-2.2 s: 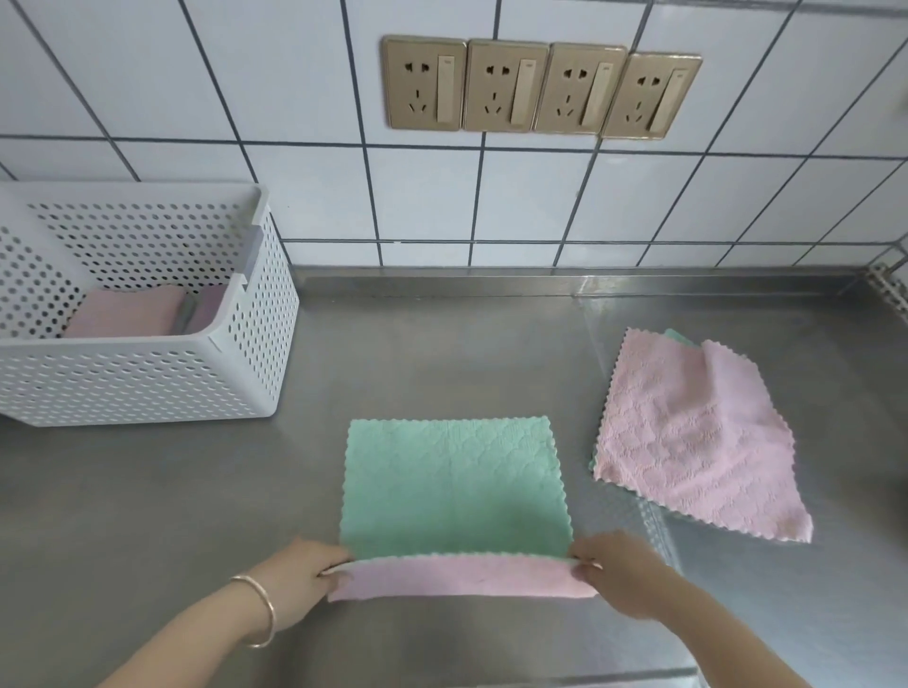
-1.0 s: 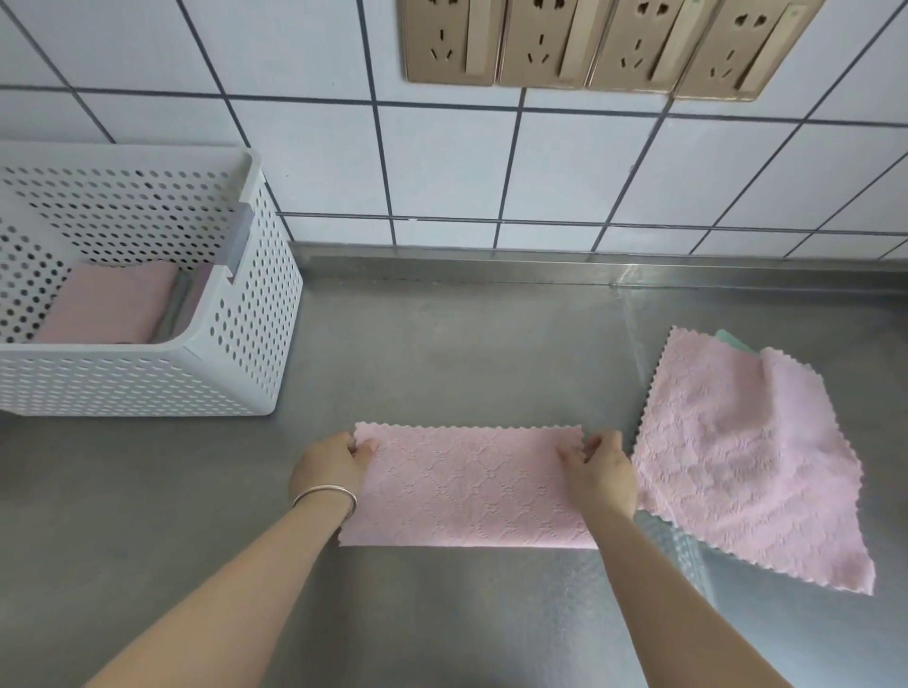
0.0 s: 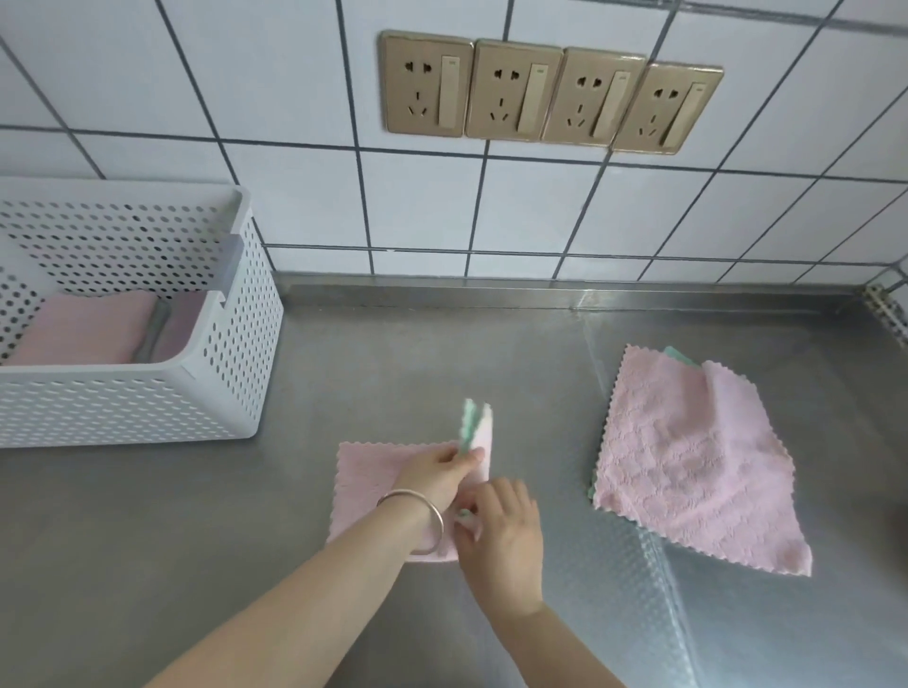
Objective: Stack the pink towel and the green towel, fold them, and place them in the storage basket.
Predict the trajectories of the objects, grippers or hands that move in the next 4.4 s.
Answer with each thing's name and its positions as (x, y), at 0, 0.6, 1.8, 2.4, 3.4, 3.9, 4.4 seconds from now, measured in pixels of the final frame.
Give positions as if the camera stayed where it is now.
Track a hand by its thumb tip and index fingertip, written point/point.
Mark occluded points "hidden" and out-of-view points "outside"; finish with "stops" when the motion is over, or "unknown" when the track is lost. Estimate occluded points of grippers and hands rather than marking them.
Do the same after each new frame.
pink and green scalloped towel: (426, 489) (394, 496) (402, 501) (402, 512) (80, 313) (112, 341) (77, 322)
left hand: (475, 448)/(478, 464) (349, 477)/(342, 461) (402, 499)/(371, 461) (334, 515)/(341, 516) unknown
right hand: (466, 515)/(465, 504) (426, 578)/(412, 466) (410, 505)/(422, 469) (448, 513)/(455, 514) (113, 290)/(98, 284) (131, 311)/(148, 305) (180, 188)/(188, 197)

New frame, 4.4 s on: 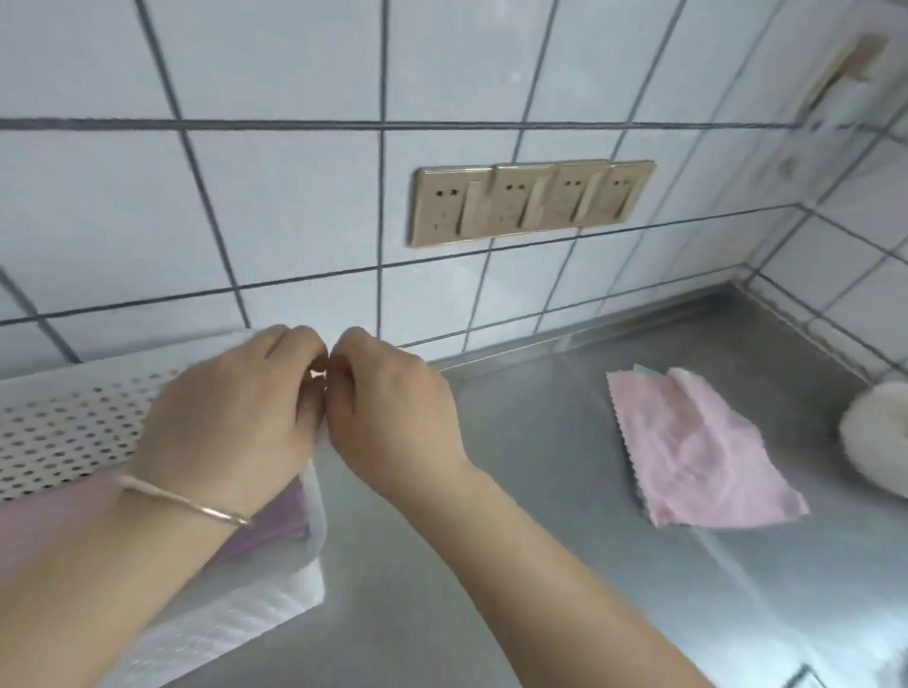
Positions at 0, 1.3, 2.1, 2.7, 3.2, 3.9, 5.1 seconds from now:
pink and green scalloped towel: (698, 451) (702, 456) (622, 453) (530, 496) (531, 585) (512, 588) (517, 570)
left hand: (304, 377)/(307, 373) (700, 505)/(695, 511) (594, 367)/(570, 394) (494, 627)/(491, 616) outside (382, 514)/(388, 522) outside/(531, 674)
right hand: (336, 362)/(334, 368) (723, 519)/(721, 522) (750, 352)/(787, 369) (670, 533)/(678, 531) (654, 636)/(658, 626) (572, 455)/(574, 475) outside/(610, 674)

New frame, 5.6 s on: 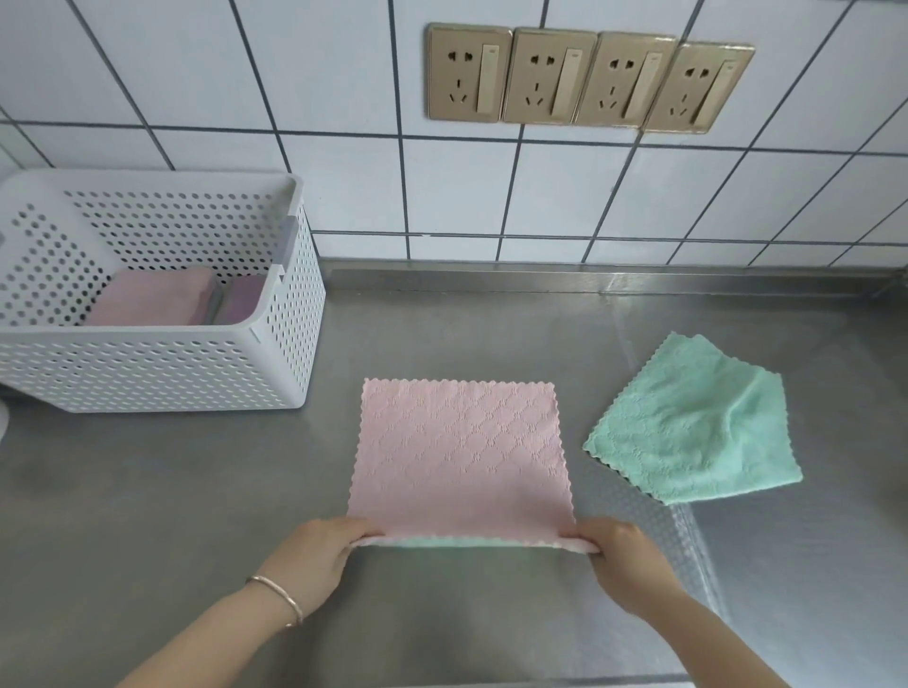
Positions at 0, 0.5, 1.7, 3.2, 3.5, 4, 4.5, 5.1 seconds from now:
pink and green scalloped towel: (461, 465) (468, 497) (461, 480) (412, 472) (413, 476) (420, 474) (417, 474) (414, 483)
left hand: (344, 537)/(387, 528) (369, 469)/(374, 474) (485, 507)/(483, 480) (362, 440)/(367, 447) (362, 450)/(362, 439) (417, 480)/(416, 457) (413, 489)/(402, 445) (366, 487)/(351, 489)
right hand: (594, 548)/(557, 538) (581, 493)/(566, 493) (554, 494)/(586, 506) (451, 567)/(434, 465) (444, 568)/(430, 478) (435, 471)/(438, 444) (425, 476)/(436, 449) (459, 494)/(460, 502)

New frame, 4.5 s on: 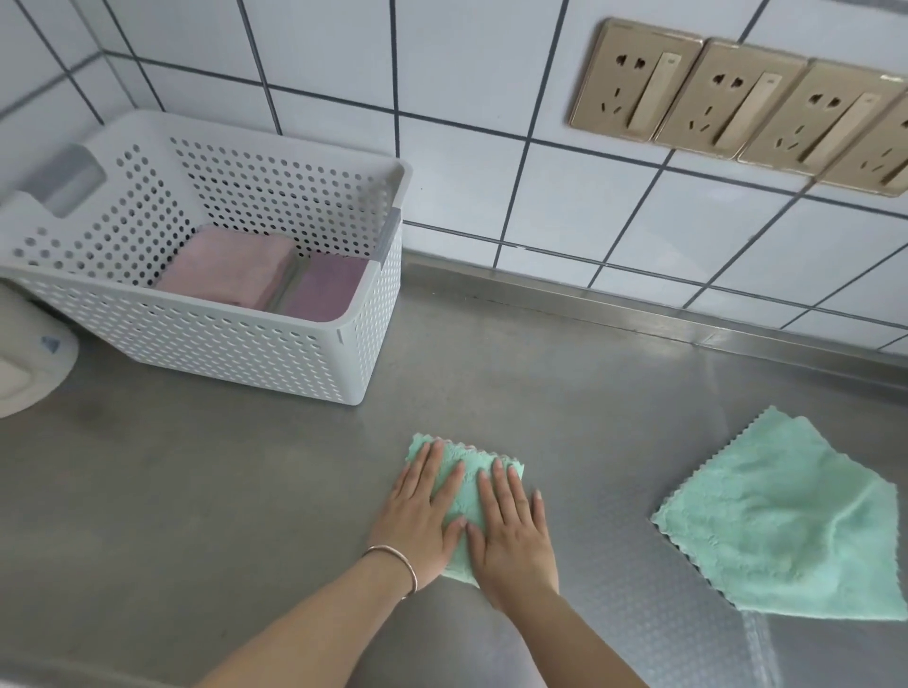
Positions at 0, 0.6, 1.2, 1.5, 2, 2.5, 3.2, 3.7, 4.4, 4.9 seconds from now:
pink and green scalloped towel: (464, 505) (462, 519) (417, 414) (204, 155) (309, 264) (333, 293) (317, 280) stops
pink and green scalloped towel: (789, 522) (789, 522) (789, 522) (789, 522) (789, 522) (789, 522) (789, 522) (789, 522) (800, 518) (816, 520)
left hand: (459, 522)/(452, 469) (410, 509)/(393, 504) (343, 403)/(307, 412) (159, 161)/(158, 165) (273, 253)/(292, 263) (297, 290)/(321, 269) (439, 299)/(460, 306) (663, 542)/(664, 537) (755, 542)/(760, 549) (791, 449)/(801, 445)
right hand: (473, 512)/(487, 481) (508, 543)/(509, 552) (487, 432)/(490, 462) (336, 196)/(346, 192) (364, 268)/(367, 266) (372, 287)/(381, 282) (455, 296)/(455, 299) (677, 600)/(687, 579) (798, 577)/(800, 563) outside

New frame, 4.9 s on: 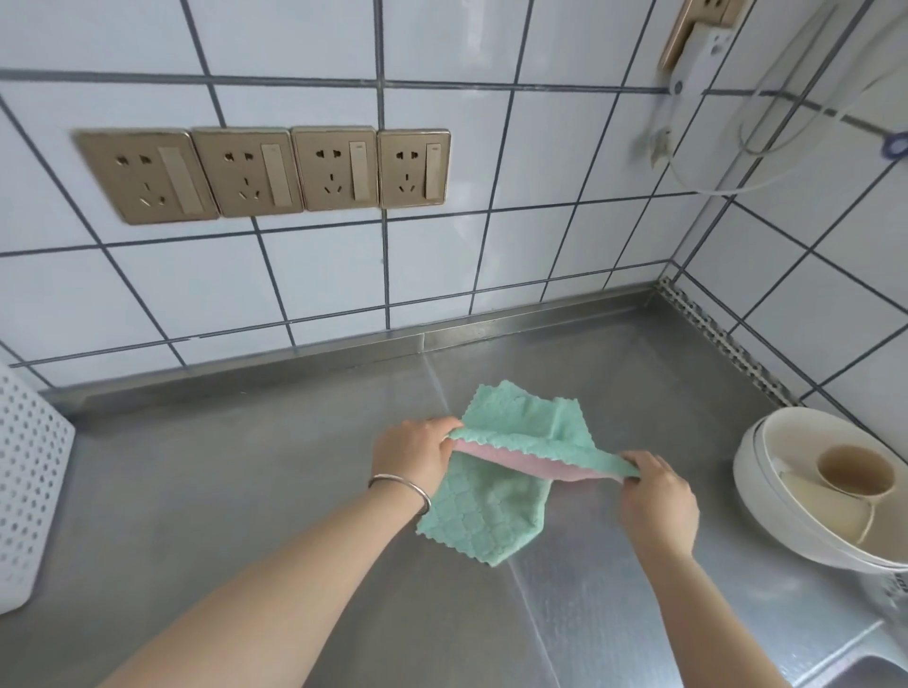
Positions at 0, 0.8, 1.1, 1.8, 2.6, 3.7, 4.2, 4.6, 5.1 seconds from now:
pink and green scalloped towel: (539, 454) (284, 403) (232, 407) (272, 607) (293, 615) (281, 584) (281, 573) (288, 624) (298, 595)
left hand: (451, 422)/(465, 412) (37, 314)/(37, 338) outside outside (124, 528)/(126, 535) outside outside outside (137, 607)/(139, 596)
right hand: (642, 484)/(624, 459) (376, 307)/(384, 331) (337, 392)/(336, 389) (332, 676)/(358, 678) (373, 469)/(374, 479) outside/(345, 656) (390, 642)/(367, 628) (383, 613)/(408, 632) (378, 515)/(375, 537)

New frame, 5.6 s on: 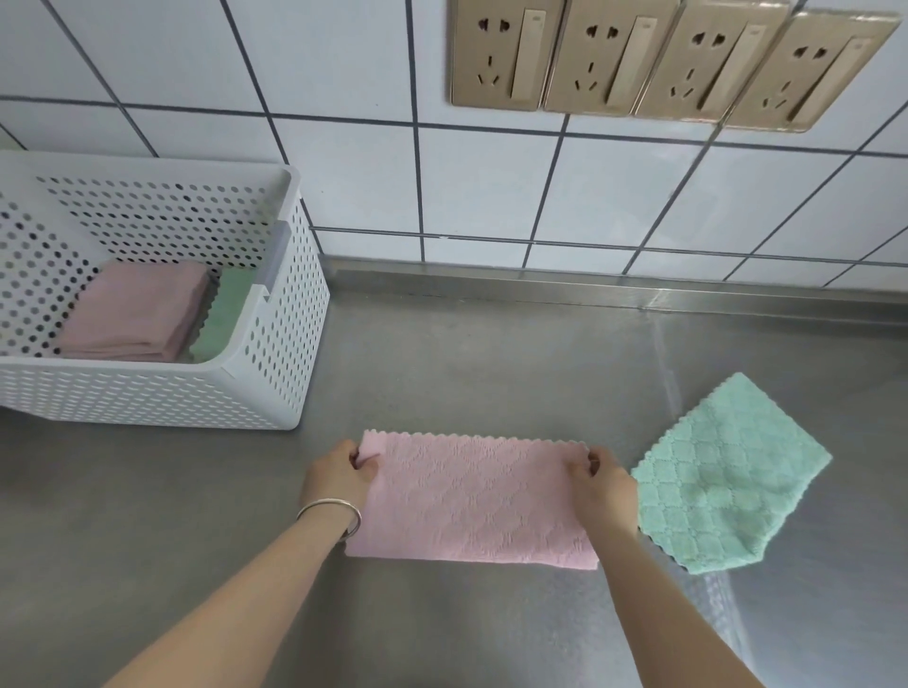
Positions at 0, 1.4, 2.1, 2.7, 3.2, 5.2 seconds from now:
pink and green scalloped towel: (475, 499) (439, 493) (412, 495) (419, 496) (418, 496) (140, 305)
left hand: (371, 454)/(359, 467) (435, 467)/(434, 495) (362, 479)/(353, 467) (407, 511)/(397, 461) (383, 498)/(367, 467) (84, 253)/(99, 257)
right hand: (579, 450)/(580, 467) (459, 557)/(472, 493) (450, 557)/(442, 473) (433, 497)/(446, 450) (445, 505)/(453, 461) (179, 276)/(189, 258)

